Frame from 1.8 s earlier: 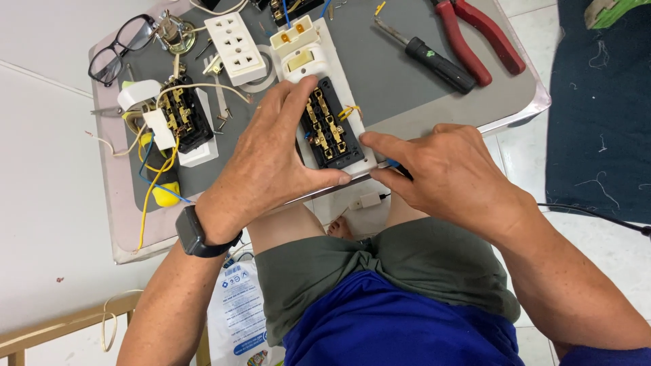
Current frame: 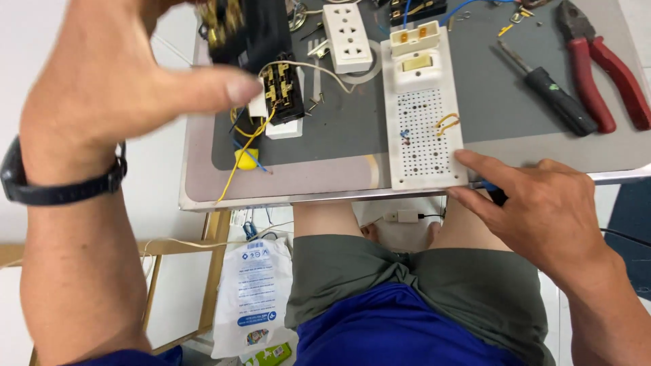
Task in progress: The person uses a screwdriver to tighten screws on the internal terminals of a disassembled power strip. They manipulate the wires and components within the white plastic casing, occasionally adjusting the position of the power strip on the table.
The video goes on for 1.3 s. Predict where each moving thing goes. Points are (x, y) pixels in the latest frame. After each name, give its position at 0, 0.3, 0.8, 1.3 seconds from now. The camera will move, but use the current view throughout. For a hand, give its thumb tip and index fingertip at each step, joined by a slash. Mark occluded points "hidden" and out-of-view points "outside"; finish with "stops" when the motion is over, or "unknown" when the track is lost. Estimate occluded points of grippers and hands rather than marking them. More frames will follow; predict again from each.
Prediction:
black socket block with brass terminals: (247, 30) (340, 156) (337, 115) (343, 109)
black screwdriver with blue cap: (495, 192) (497, 192) (498, 193) (576, 216)
left hand: (258, 102)/(237, 4) (337, 206)/(352, 109) (337, 152)/(353, 76) (378, 139)/(369, 87)
right hand: (457, 193)/(465, 156) (459, 192)/(465, 153) (459, 189)/(467, 152) (545, 160)/(542, 121)

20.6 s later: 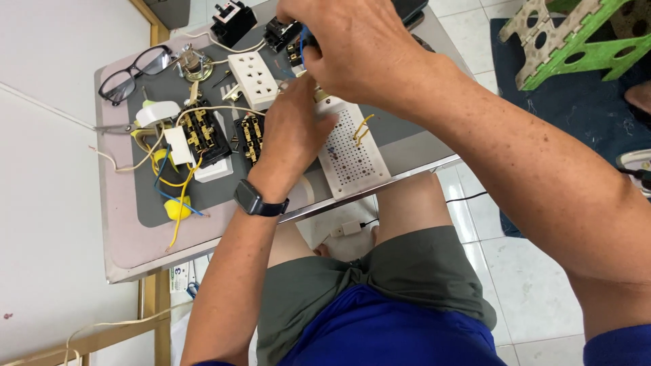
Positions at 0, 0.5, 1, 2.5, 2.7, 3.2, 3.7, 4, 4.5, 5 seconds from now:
black screwdriver with blue cap: (308, 46) (405, 35) (374, 102) (384, 107) stops
white perforated panel with switch: (341, 132) (336, 130) (343, 129) (341, 105) (336, 102) (329, 110) (341, 135) (337, 135) (323, 138) (328, 141)
yellow wire: (362, 128) (362, 128) (362, 128) (337, 121) (335, 125) (361, 124) (378, 139) (367, 135) stops
left hand: (331, 116)/(322, 87) (328, 111)/(320, 66) (386, 174)/(321, 119) (358, 142)/(321, 93) (347, 134)/(308, 92) (348, 153)/(313, 102) (377, 171)/(331, 125) (334, 119)/(331, 82) (315, 117)/(314, 100) (330, 122)/(326, 91)
right hand: (315, 41)/(294, 18) (408, 50)/(405, 46) (390, 122)/(385, 117) (334, 134)/(346, 148) (350, 144)/(358, 150) (384, 160)/(381, 168) (387, 154)/(367, 154) (338, 198)/(356, 174) (343, 204)/(333, 169) (341, 205)/(336, 180)

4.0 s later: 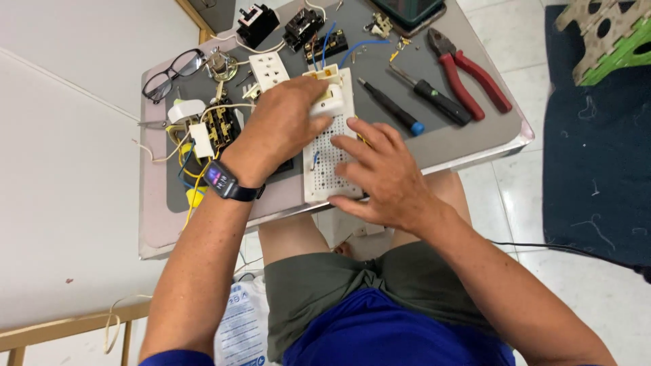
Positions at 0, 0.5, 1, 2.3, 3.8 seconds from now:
black screwdriver with blue cap: (392, 107) (392, 107) (392, 107) (392, 107) (322, 58)
left hand: (330, 118)/(328, 83) (316, 116)/(316, 100) (331, 121)/(327, 91) (322, 118)/(311, 77) (321, 119)/(316, 87)
right hand: (327, 196)/(344, 172) (338, 202)/(326, 167) (332, 202)/(328, 178) (409, 113)/(414, 97) (320, 25)/(329, 30)

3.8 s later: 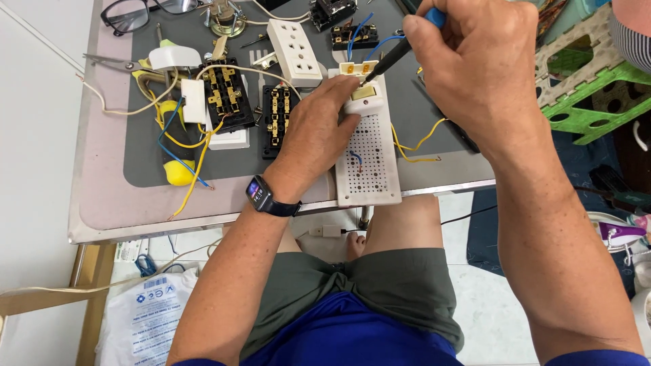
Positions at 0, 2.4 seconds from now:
right hand: (417, 18)/(431, 26) (393, 7)/(401, 4)

